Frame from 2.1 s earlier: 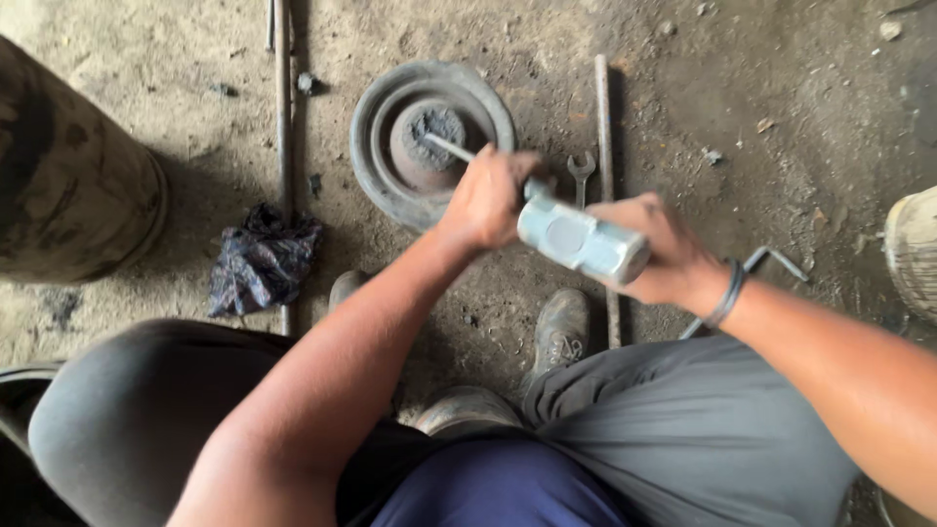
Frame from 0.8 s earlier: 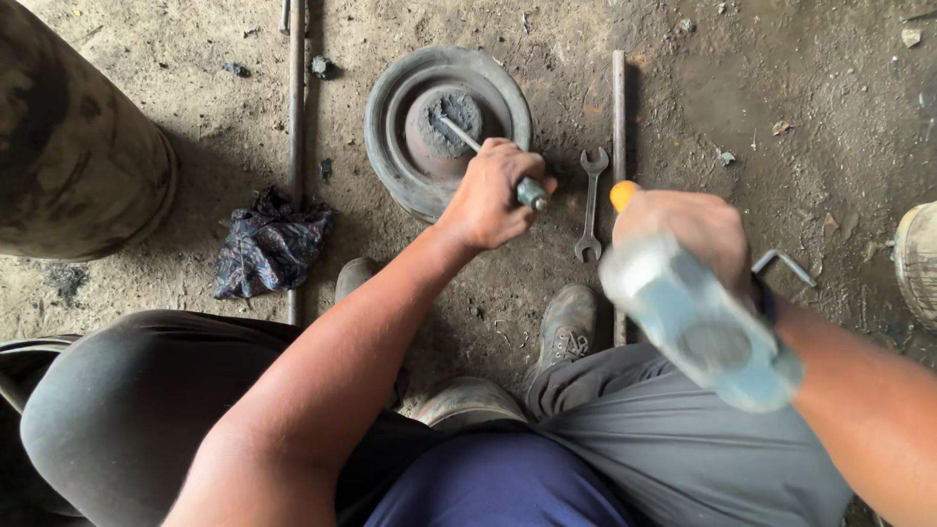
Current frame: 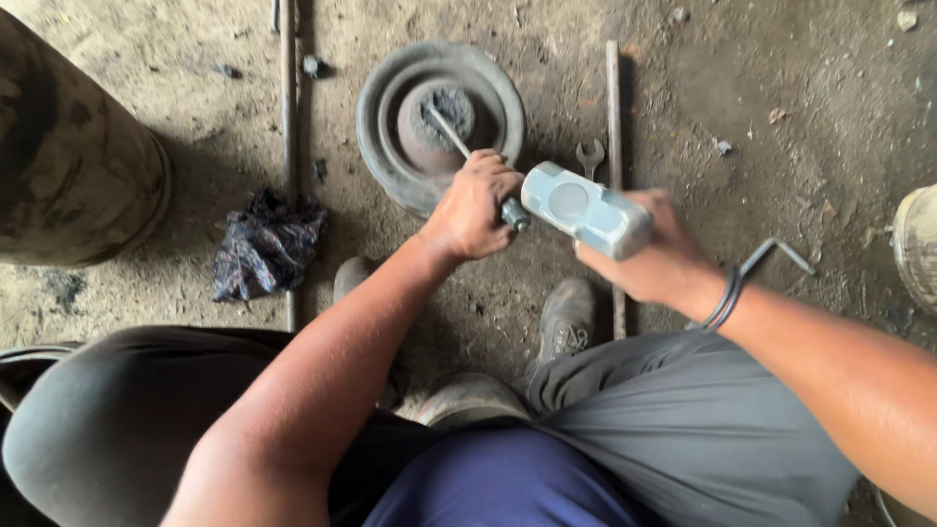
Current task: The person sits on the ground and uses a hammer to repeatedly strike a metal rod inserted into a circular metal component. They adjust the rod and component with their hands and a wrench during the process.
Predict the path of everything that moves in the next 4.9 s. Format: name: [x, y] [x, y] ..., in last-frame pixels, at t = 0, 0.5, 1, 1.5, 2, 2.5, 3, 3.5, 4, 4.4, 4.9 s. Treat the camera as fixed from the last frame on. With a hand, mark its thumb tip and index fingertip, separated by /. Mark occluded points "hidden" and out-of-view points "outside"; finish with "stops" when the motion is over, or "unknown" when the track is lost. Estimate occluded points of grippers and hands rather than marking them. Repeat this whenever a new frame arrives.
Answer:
sledge hammer with yellow handle: [586, 211] [577, 204] [555, 249] [547, 220] [592, 177] [578, 206] [508, 246] [518, 262] [517, 245] [530, 232] [522, 287]
screwdriver with green handle: [474, 162] [472, 165] [465, 155] [428, 151] [475, 194] [455, 164] [449, 154] [449, 151] [429, 152] [455, 168] [449, 156]
left hand: [515, 209]/[518, 190] [510, 215]/[512, 197] [518, 202]/[505, 190] [469, 166]/[469, 154] [518, 210]/[508, 209] [495, 182]/[477, 190] [483, 158]/[462, 178] [488, 146]/[472, 168] [452, 126]/[444, 153] [485, 168]/[473, 188] [461, 135]/[462, 165]
right hand: [578, 243]/[589, 233] [576, 244]/[584, 229] [571, 269]/[574, 247] [557, 249]/[562, 236] [578, 222]/[580, 199] [577, 243]/[586, 223] [535, 268]/[548, 250] [529, 272]/[545, 251] [543, 265]/[549, 248] [546, 257]/[552, 243] [538, 264]/[551, 247]

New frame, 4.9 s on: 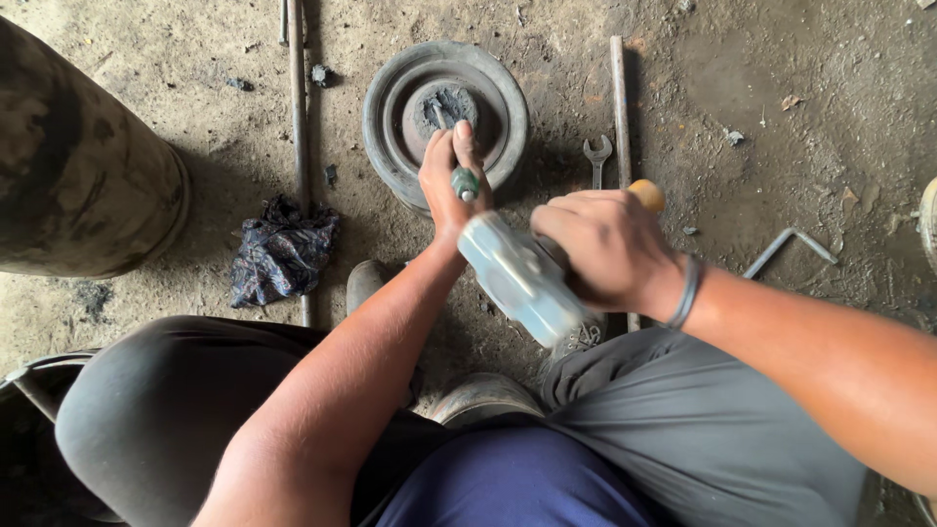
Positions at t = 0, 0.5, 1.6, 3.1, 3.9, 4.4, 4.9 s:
sledge hammer with yellow handle: [527, 278] [500, 245] [504, 270] [520, 291] [518, 168] [524, 151] [517, 148]
screwdriver with green handle: [452, 149] [447, 143] [443, 157] [458, 149] [430, 98] [424, 106] [327, 42]
round grey metal wheel with hub: [445, 124] [445, 124] [445, 124] [445, 124] [457, 115] [464, 110] [465, 104]
left hand: [464, 129]/[466, 158] [453, 128]/[467, 146] [454, 141]/[451, 152] [454, 101]/[459, 123] [436, 120]/[428, 87] [453, 101]/[444, 86] [344, 55]/[344, 70]
right hand: [542, 255]/[554, 237] [528, 264]/[539, 243] [533, 273]/[550, 250] [552, 276]/[565, 252] [530, 207]/[527, 175] [544, 195]/[540, 179] [539, 189]/[541, 183]

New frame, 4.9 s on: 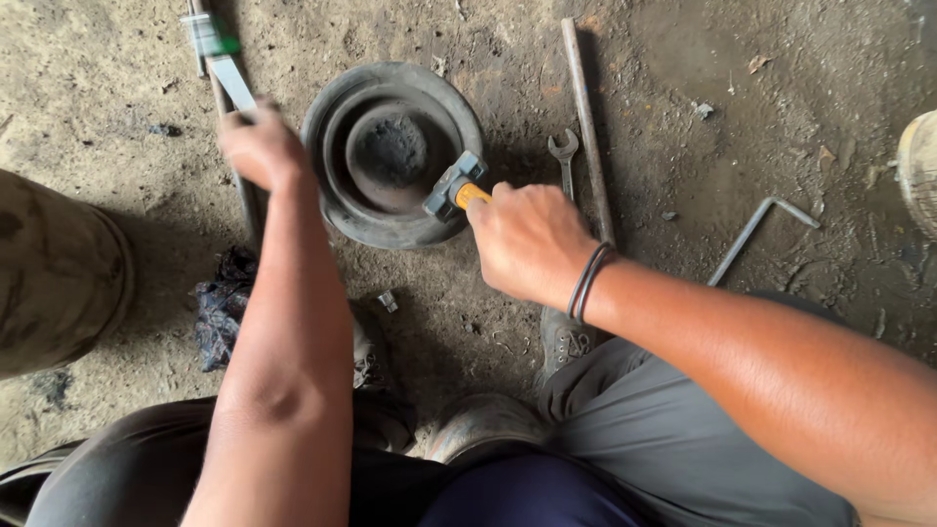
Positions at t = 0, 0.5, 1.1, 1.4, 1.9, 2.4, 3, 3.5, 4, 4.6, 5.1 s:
sledge hammer with yellow handle: [460, 189] [463, 185] [464, 184] [467, 185] [466, 189] [439, 208] [430, 210] [435, 204] [440, 201] stops
screwdriver with green handle: [237, 91] [364, 119] [363, 117] [353, 114] [366, 68] [469, 179] [451, 191] stops
round grey metal wheel with hub: [392, 154] [399, 153] [401, 151] [400, 150] [381, 172] stops
left hand: [260, 102]/[265, 116] [395, 144]/[356, 124] [394, 136]/[353, 127] [378, 128]/[349, 126] [385, 77]/[375, 94] [603, 165]/[589, 151] [556, 186]/[555, 152] [556, 183]/[532, 168] [564, 208]/[545, 181] [566, 208]/[547, 183] [552, 212]/[544, 178]
right hand: [491, 230]/[494, 221] [493, 216]/[494, 208] [498, 220]/[496, 203] [496, 223]/[496, 205] [496, 220]/[499, 210] [466, 227]/[480, 189] [488, 232]/[493, 206] [523, 243]/[528, 243] [514, 235]/[520, 219] [511, 237]/[516, 221] [508, 216]/[512, 210]

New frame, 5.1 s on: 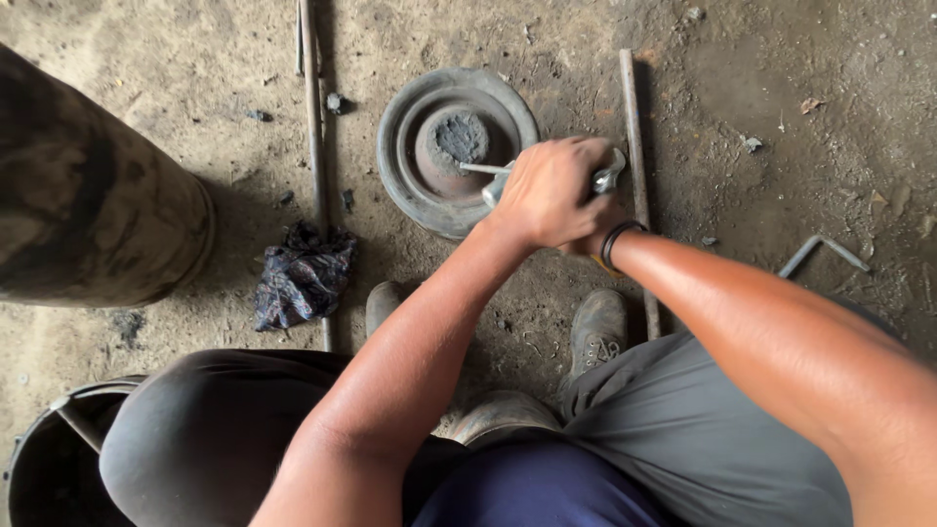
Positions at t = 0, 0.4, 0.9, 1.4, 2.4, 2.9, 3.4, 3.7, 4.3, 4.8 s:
sledge hammer with yellow handle: [495, 189] [747, 66] [694, 166] [719, 173] [807, 89] [834, 92] [859, 123] [772, 119] [799, 155] [696, 175]
screwdriver with green handle: [511, 171] [512, 163] [510, 162] [514, 166] [521, 153] [522, 147] [522, 158] [516, 158] stops
left hand: [598, 197]/[594, 166] [597, 158]/[572, 157] [591, 171]/[587, 151] [600, 187]/[593, 163] [610, 154]/[603, 144] [605, 142]/[594, 131] [606, 159]/[593, 146] [602, 167]/[585, 158] [598, 164]/[585, 153] [590, 170]/[580, 155]
right hand: [551, 212]/[555, 209] [702, 177]/[695, 165] [656, 210]/[655, 202] [658, 218]/[659, 236] [724, 137]/[724, 137] [719, 135]/[720, 135] [736, 153]/[739, 158] [698, 170]/[694, 175] [688, 190]/[688, 195] [659, 208]/[658, 223]

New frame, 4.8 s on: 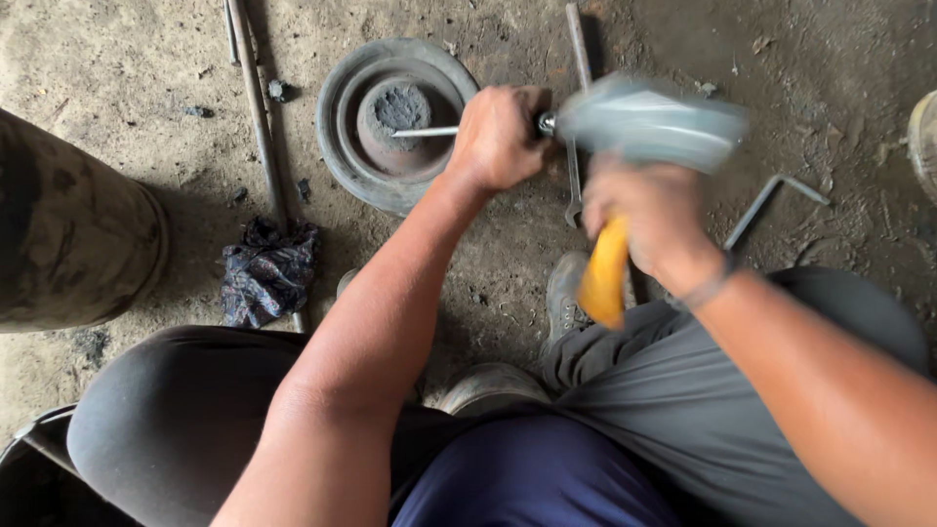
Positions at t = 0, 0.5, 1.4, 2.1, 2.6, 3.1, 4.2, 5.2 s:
sledge hammer with yellow handle: [649, 132] [602, 143] [596, 137] [586, 148] [658, 180] [667, 181] [548, 175] [521, 183]
screwdriver with green handle: [466, 130] [456, 126] [445, 128] [438, 132] [435, 136] [432, 137] [430, 140] [418, 134]
left hand: [546, 137]/[535, 123] [536, 141]/[528, 126] [532, 140]/[519, 121] [528, 139]/[510, 112] [517, 119]/[488, 139] [510, 126]/[488, 138] [508, 155]/[485, 138] [485, 141]/[453, 132]
right hand: [614, 170]/[615, 186] [584, 186]/[585, 194] [581, 187]/[585, 202] [566, 200]/[566, 205] [559, 207]/[550, 189] [577, 196]/[570, 185] [537, 205]/[522, 177] [515, 217]/[507, 191]

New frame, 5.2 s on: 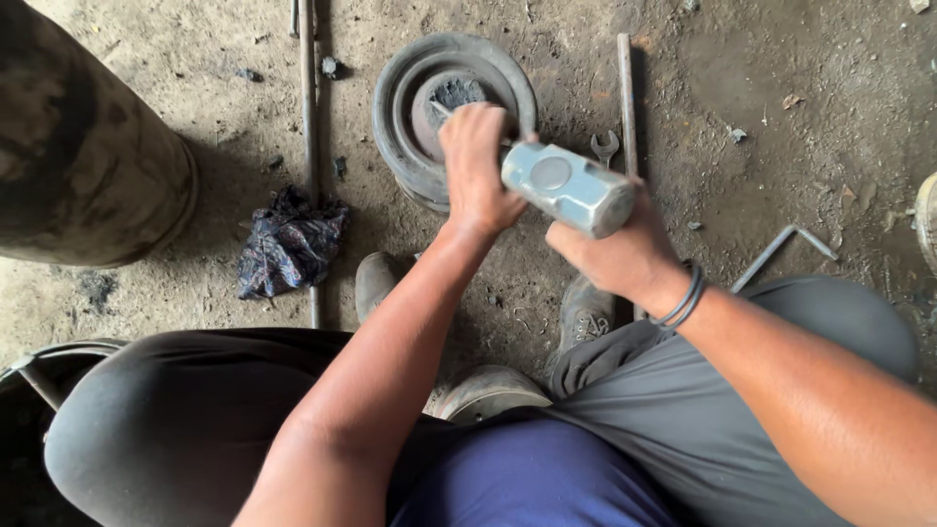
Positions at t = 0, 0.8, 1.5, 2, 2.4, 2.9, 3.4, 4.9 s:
sledge hammer with yellow handle: [568, 187] [423, 266] [491, 279] [518, 245] [550, 224] [504, 245] [456, 224] [587, 141]
screwdriver with green handle: [471, 126] [421, 163] [446, 163] [467, 148] [460, 144] [437, 151] [430, 140] [384, 181]
left hand: [535, 143]/[506, 129] [438, 181]/[438, 173] [480, 208]/[469, 193] [510, 186]/[496, 178] [519, 175]/[501, 169] [468, 184]/[463, 172] [452, 179]/[447, 171] [453, 111]/[450, 103]
right hand: [557, 220]/[552, 194] [441, 265]/[458, 236] [484, 291]/[496, 255] [496, 272]/[514, 235] [521, 257]/[527, 216] [491, 260]/[502, 218] [465, 249]/[475, 219] [543, 177]/[546, 157]

